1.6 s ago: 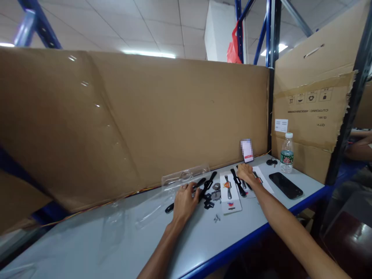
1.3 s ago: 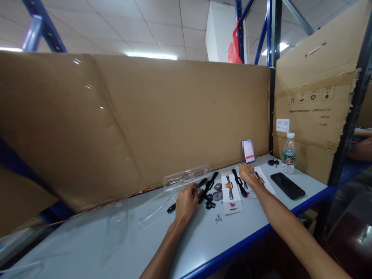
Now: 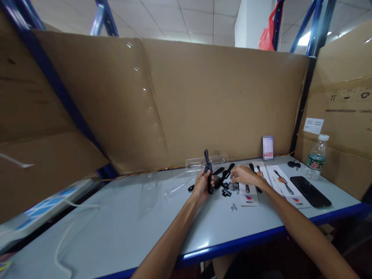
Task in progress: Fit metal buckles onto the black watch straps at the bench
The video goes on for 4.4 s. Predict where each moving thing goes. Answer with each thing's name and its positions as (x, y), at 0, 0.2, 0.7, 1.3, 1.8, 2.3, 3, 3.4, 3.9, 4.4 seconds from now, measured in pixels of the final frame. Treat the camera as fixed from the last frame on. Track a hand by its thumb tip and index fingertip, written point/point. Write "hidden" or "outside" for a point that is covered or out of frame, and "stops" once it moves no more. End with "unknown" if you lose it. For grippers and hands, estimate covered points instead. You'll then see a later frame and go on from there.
black strap-shaped piece: (209, 170) (210, 173) (215, 172) (214, 171) (217, 171) (223, 172) (217, 173) (215, 172) (216, 173) (225, 173)
small flat metal plate: (234, 186) (231, 185) (232, 182) (231, 161) (228, 172) (223, 172) (216, 172) (214, 171) (215, 171) hidden
small black clamp cap: (226, 193) (226, 193) (226, 193) (226, 193) (226, 193) (226, 193) (226, 193) (226, 193) (224, 183) (224, 174)
left hand: (214, 168)/(210, 172) (215, 170)/(211, 174) (216, 169)/(219, 174) (214, 169)/(214, 176) (217, 169)/(218, 177) (227, 173)/(222, 180) (218, 172)/(216, 178) (215, 172)/(214, 177) (217, 172)/(215, 178) (227, 172)/(226, 180)
right hand: (232, 182)/(231, 179) (235, 190)/(233, 186) (233, 187)/(233, 182) (233, 161)/(233, 162) (229, 169)/(230, 165) (227, 170)/(228, 169) (235, 216)/(231, 210) (230, 186)/(230, 182) (224, 184)/(227, 183) (223, 172)/(228, 180)

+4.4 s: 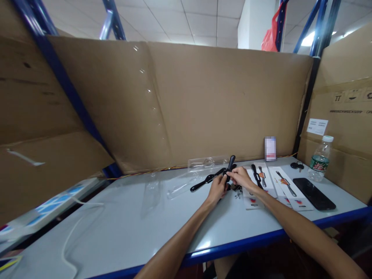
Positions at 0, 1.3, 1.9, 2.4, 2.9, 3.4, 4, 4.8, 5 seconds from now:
black strap-shaped piece: (227, 174) (226, 177) (228, 182) (227, 184) stops
left hand: (229, 173)/(228, 181) (228, 178)/(223, 182) (231, 183)/(225, 185) (232, 184)/(228, 186) (230, 183)/(229, 184) (231, 182)/(229, 183) (230, 176)/(227, 182) (231, 184)/(230, 184) (232, 184)/(230, 184)
right hand: (225, 173)/(230, 181) (230, 178)/(228, 177) (228, 175)/(227, 173) (227, 179)/(225, 181) (228, 177)/(228, 178) (228, 178)/(226, 179) stops

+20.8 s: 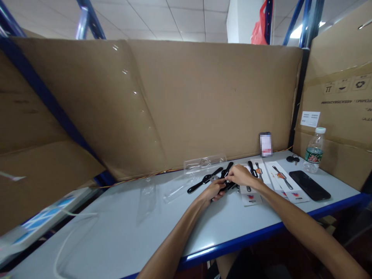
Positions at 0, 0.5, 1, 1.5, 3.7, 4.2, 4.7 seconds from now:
black strap-shaped piece: (228, 184) (228, 186) (228, 187) (227, 186) (262, 164) (262, 176) hidden
left hand: (229, 184)/(230, 183) (228, 186)/(226, 185) (228, 187)/(227, 186) (227, 186)/(225, 185) (209, 170)/(211, 172) (206, 174)/(209, 173) (211, 175)/(213, 175)
right hand: (226, 177)/(229, 182) (229, 183)/(225, 179) (228, 185)/(226, 181) (225, 183)/(227, 180) (256, 160)/(258, 162) (257, 163)/(259, 162) (251, 168)/(251, 167)

